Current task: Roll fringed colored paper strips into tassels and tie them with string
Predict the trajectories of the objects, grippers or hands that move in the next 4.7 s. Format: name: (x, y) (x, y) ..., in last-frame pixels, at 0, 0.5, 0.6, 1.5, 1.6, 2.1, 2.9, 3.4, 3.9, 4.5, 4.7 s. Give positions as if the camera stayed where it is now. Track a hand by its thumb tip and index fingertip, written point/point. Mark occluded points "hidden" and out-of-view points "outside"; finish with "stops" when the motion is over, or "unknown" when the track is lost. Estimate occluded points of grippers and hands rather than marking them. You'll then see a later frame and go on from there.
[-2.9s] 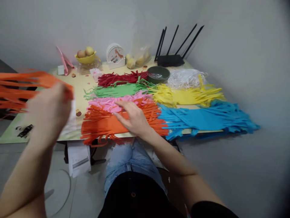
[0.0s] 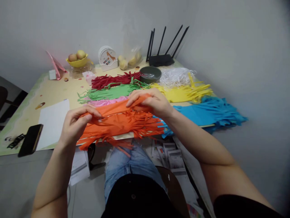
orange fringed paper strip: (114, 108) (114, 107) (114, 107) (115, 108) (114, 108) (115, 113) (120, 107) (118, 106) (117, 112) (119, 106) (115, 101)
left hand: (96, 115)/(98, 118) (101, 113)/(97, 113) (99, 113)/(96, 112) (102, 113)/(101, 113) (101, 113)/(101, 110) (104, 119)/(105, 120) (114, 109)/(116, 110) (112, 109)/(115, 105) (109, 115)/(112, 116) (113, 109)/(116, 106) (113, 103)/(115, 102)
right hand: (133, 103)/(128, 108) (126, 105)/(127, 104) (127, 104)/(126, 104) (127, 106)/(125, 107) (127, 106)/(122, 106) (130, 112)/(125, 114) (129, 109)/(123, 100) (125, 107)/(119, 107) (128, 113)/(121, 116) (120, 108)/(118, 112) (118, 106)/(116, 107)

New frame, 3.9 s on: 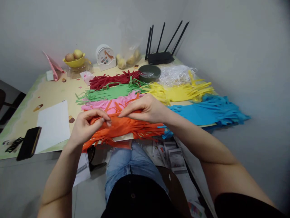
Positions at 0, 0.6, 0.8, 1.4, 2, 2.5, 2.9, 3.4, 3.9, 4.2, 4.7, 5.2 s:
orange fringed paper strip: (114, 116) (119, 106) (114, 98) (110, 73) (116, 70) (121, 70) (110, 89) (98, 113) (93, 122) (89, 124) (71, 131) (61, 126)
small clear tie: hidden hidden hidden hidden hidden (118, 86) (111, 97) (106, 108) (104, 113) (101, 115) hidden hidden
left hand: (106, 118)/(109, 120) (110, 112)/(114, 109) (110, 106)/(113, 105) (97, 77)/(97, 79) (111, 83)/(108, 86) (117, 85)/(115, 87) (112, 98)/(111, 100) (106, 109)/(108, 110) (104, 115)/(101, 114) (102, 118)/(98, 117) (91, 121)/(94, 119) (66, 119)/(68, 122)
right hand: (125, 116)/(119, 119) (116, 112)/(115, 115) (114, 110)/(113, 110) (121, 72)/(119, 75) (146, 74)/(148, 71) (120, 85)/(120, 84) (113, 96)/(113, 98) (105, 110)/(107, 108) (100, 117)/(102, 113) (99, 117)/(99, 118) (89, 118)/(88, 123) (90, 107)/(90, 109)

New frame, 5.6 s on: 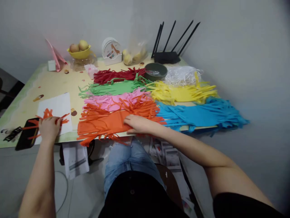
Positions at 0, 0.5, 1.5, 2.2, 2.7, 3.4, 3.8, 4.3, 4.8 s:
orange fringed paper strip: (116, 121) (120, 119) (119, 119) (110, 110) (100, 101) (119, 95) (122, 100) (124, 105) (121, 107)
left hand: (61, 118)/(62, 120) (122, 129)/(121, 126) (117, 120)/(117, 120) unknown
right hand: (127, 132)/(125, 125) (127, 124)/(127, 123) (122, 132)/(120, 129) (127, 108)/(127, 99) (103, 113)/(103, 91) (138, 91)/(135, 91) (140, 94)/(139, 96) (144, 97)/(138, 97) (146, 105)/(134, 105)

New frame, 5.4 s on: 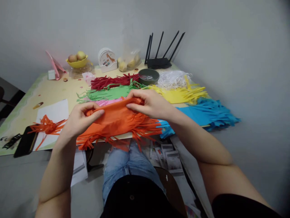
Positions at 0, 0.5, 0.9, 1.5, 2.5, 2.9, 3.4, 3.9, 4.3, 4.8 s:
orange fringed paper strip: (115, 111) (115, 107) (116, 107) (116, 108) (113, 105) (112, 108) stops
left hand: (105, 112)/(100, 116) (101, 110)/(98, 107) (96, 114)/(100, 114) (103, 115)/(105, 110) (98, 105)/(97, 105) (94, 112)/(94, 114) (104, 115)/(99, 113) (101, 113)/(103, 111) (103, 114)/(99, 120) (103, 114)/(104, 110)
right hand: (128, 106)/(129, 106) (128, 104)/(127, 102) (135, 105)/(131, 105) (129, 106)/(125, 101) (125, 104)/(122, 103) (130, 105)/(127, 107) (124, 108)/(123, 104) (127, 107)/(122, 107) stops

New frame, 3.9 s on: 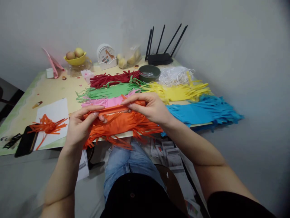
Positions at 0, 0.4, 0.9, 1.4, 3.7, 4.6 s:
orange fringed paper strip: (113, 109) (112, 110) (113, 108) (113, 114) (111, 91) (111, 98)
left hand: (100, 113)/(101, 110) (102, 114)/(98, 120) (102, 114)/(103, 109) (101, 120)/(105, 122) (110, 88)/(108, 91) (111, 99)/(110, 100)
right hand: (127, 106)/(122, 106) (125, 109)/(121, 108) (125, 107)/(120, 107) (127, 112)/(121, 116) (145, 74)/(147, 71) (111, 96)/(111, 97)

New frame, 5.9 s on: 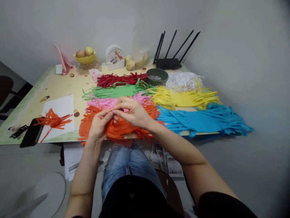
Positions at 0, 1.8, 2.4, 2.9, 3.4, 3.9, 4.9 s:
orange fringed paper strip: (112, 113) hidden hidden hidden hidden hidden (50, 124)
blue fringed paper strip: (200, 120) (200, 120) (208, 114) (211, 114) (207, 108) (146, 67) (125, 97)
left hand: (115, 113)/(115, 116) (143, 110)/(152, 103) (206, 126)/(206, 118) (210, 120)/(207, 119) (207, 104)/(207, 104) (130, 62)/(133, 58) (110, 98)/(110, 100)
right hand: (112, 112)/(112, 116) (216, 129)/(207, 120) (223, 125)/(214, 122) (224, 122)/(223, 121) (208, 121)/(202, 117) (226, 107)/(220, 104) (141, 89)/(139, 88)

